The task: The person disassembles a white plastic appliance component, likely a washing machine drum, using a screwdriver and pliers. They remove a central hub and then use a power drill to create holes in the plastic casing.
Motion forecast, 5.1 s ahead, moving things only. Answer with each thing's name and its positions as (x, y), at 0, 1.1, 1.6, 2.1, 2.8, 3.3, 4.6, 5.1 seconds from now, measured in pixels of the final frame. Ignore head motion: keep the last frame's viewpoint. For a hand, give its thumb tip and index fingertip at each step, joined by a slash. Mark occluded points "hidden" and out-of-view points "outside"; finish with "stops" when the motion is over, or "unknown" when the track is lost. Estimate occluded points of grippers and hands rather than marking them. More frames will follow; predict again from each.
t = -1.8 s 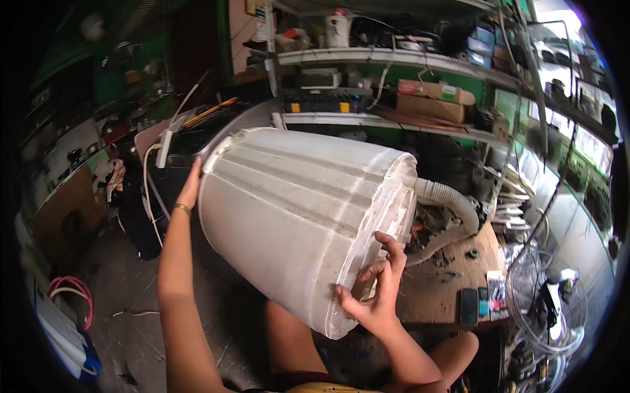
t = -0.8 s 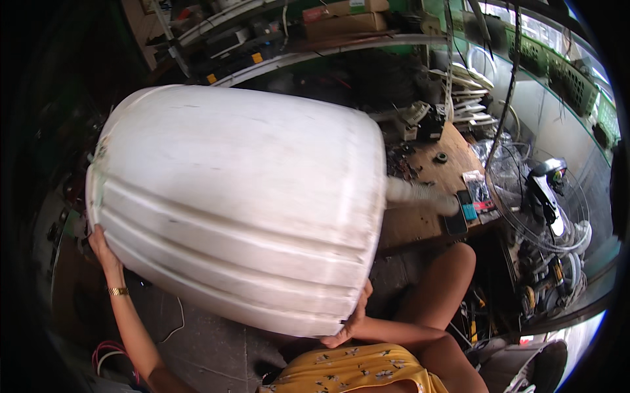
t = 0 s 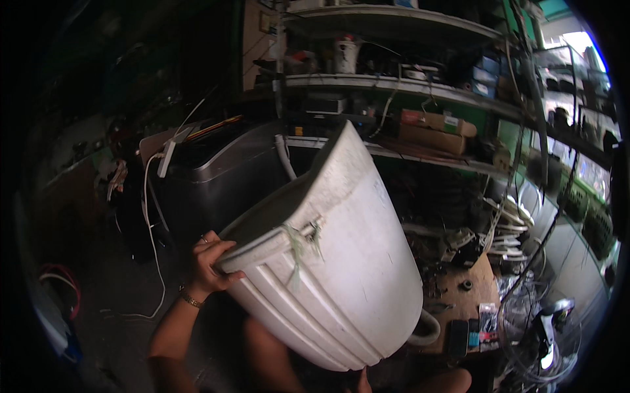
white plastic washing machine tub: (330, 260) (301, 264) (311, 262) (313, 264) (330, 266) (334, 267) hidden (333, 246)
left hand: (249, 278)/(233, 245) (352, 107)/(341, 142) (332, 135)/(339, 129) (327, 129)/(329, 120) (323, 134)/(333, 121) (275, 134)/(282, 128) unknown
right hand: (344, 379)/(360, 360) (344, 164)/(348, 162) (336, 158)/(335, 154) (332, 150)/(331, 148) (327, 149)/(328, 145) (313, 169)/(315, 142) outside (472, 392)/(468, 392)

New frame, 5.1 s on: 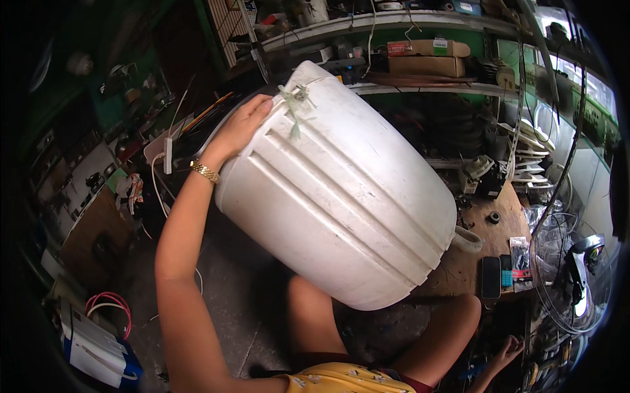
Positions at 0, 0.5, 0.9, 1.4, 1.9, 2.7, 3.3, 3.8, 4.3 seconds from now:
white plastic washing machine tub: (335, 192) (329, 189) (323, 190) (317, 189) (317, 191) (317, 191) (316, 191) (311, 190) (308, 190)
long blue-handled screwdriver: hidden (505, 329) (380, 216) (351, 210) (352, 202) (354, 195) (352, 186) (351, 180) (357, 190)
left hand: (270, 103)/(274, 105) (278, 110)/(278, 106) (277, 152)/(266, 111) (282, 153)/(267, 110) (264, 129)/(269, 106) (268, 137)/(265, 106) (267, 133)/(268, 106) (264, 133)/(266, 108) (264, 135)/(270, 120)
right hand: (509, 342)/(505, 341) (499, 338)/(503, 332) (422, 295)/(425, 281) (397, 282)/(396, 269) (404, 276)/(391, 267) (412, 258)/(408, 261) (405, 251)/(410, 242) (399, 227)/(401, 228) (385, 215)/(387, 226)

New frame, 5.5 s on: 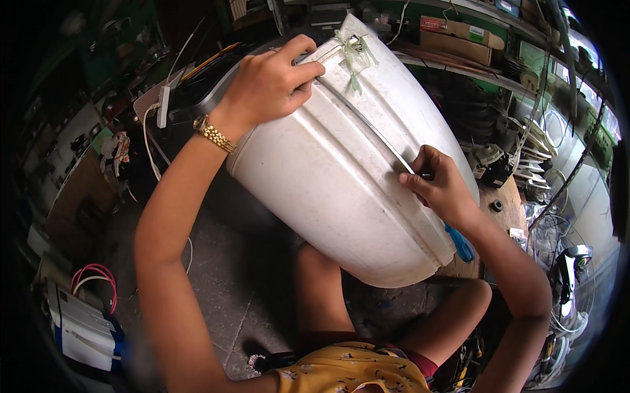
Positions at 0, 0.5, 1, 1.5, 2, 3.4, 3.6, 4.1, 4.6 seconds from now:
white plastic washing machine tub: (352, 162) (350, 170) (350, 165) (365, 165) (375, 165) (372, 162) (390, 164) (374, 166) (359, 173)
long blue-handled screwdriver: (402, 162) (424, 257) (433, 278) (414, 246) (425, 219) (478, 236) (467, 232) (440, 253) (468, 269)
left hand: (305, 80)/(317, 71) (310, 78)/(317, 72) (309, 77)/(319, 73) (304, 81)/(311, 72) (313, 68)/(313, 56) (345, 46)/(333, 44) (378, 65)/(373, 42) (289, 179)/(286, 98) (254, 253)/(237, 189)
right hand: (407, 170)/(406, 171) (433, 272)/(408, 250) (407, 281)/(383, 262) (424, 255)/(404, 239) (434, 239)/(430, 214) (485, 210)/(474, 214) (464, 223)/(454, 229) (439, 241)/(430, 249) (469, 250)/(474, 242)

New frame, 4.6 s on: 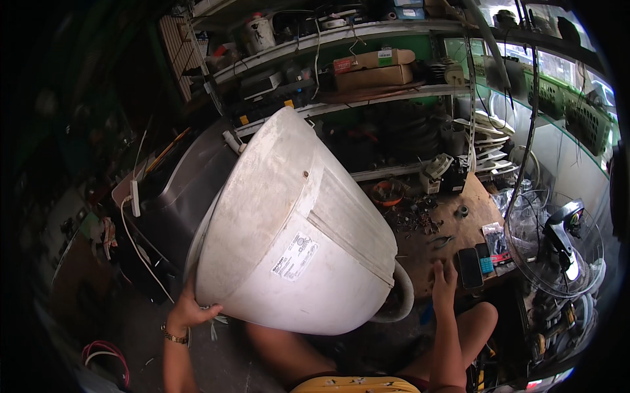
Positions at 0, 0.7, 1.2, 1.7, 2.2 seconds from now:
long blue-handled screwdriver: (435, 285) (434, 258) (432, 233) (437, 143) (436, 138)
left hand: (220, 311)/(198, 262) (232, 251)/(198, 183) (272, 157)/(282, 129) (284, 158)/(317, 157) (283, 163)/(312, 166)
right hand: (429, 268)/(435, 258) (412, 312)/(420, 301) (482, 280)/(502, 254) (566, 110)/(550, 106) (564, 98)/(546, 91)

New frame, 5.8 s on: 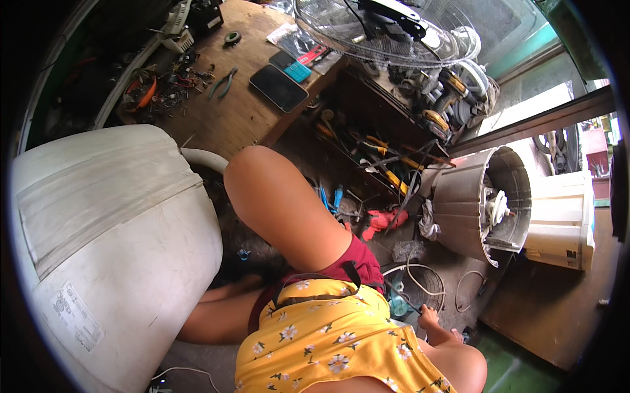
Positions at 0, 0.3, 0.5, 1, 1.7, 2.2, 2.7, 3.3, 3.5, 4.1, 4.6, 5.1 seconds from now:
white plastic washing machine tub: hidden hidden (57, 292) (54, 300) (55, 306) (70, 271) (59, 313) hidden hidden hidden hidden hidden
dark-handled pliers: (223, 84) (223, 84) (223, 84) (223, 84) (223, 84) (223, 84) (223, 84) (212, 90) (209, 91) (96, 197) (78, 265) hidden
right hand: (419, 315)/(422, 310) (377, 216)/(376, 213) (357, 196)/(358, 188) (326, 170)/(329, 164) (390, 176)/(387, 172) (404, 253)/(404, 253) (347, 158)/(349, 152) (231, 82)/(235, 73) (208, 89)/(208, 76) (134, 195)/(143, 181) (89, 182)/(125, 193) (54, 275)/(61, 249)

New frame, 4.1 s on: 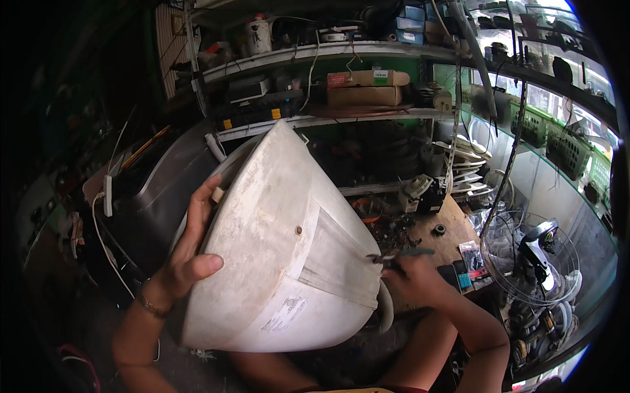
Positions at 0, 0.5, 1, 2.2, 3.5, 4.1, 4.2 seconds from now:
white plastic washing machine tub: (279, 246) (263, 249) (252, 252) (229, 247) (246, 247) stops
dark-handled pliers: (396, 259) (361, 280) (348, 257) (290, 246) (311, 244) (301, 238) (300, 238)
left hand: (220, 264)/(217, 176) (220, 264)/(218, 176) (218, 271)/(219, 183) (218, 280)/(219, 184) (215, 283)/(215, 187) unknown
right hand: (387, 274)/(394, 273) (406, 253)/(398, 271) (381, 259)/(360, 250) (347, 260)/(359, 256) (386, 252)/(370, 246) (362, 247)/(355, 235) (360, 247)/(353, 234)

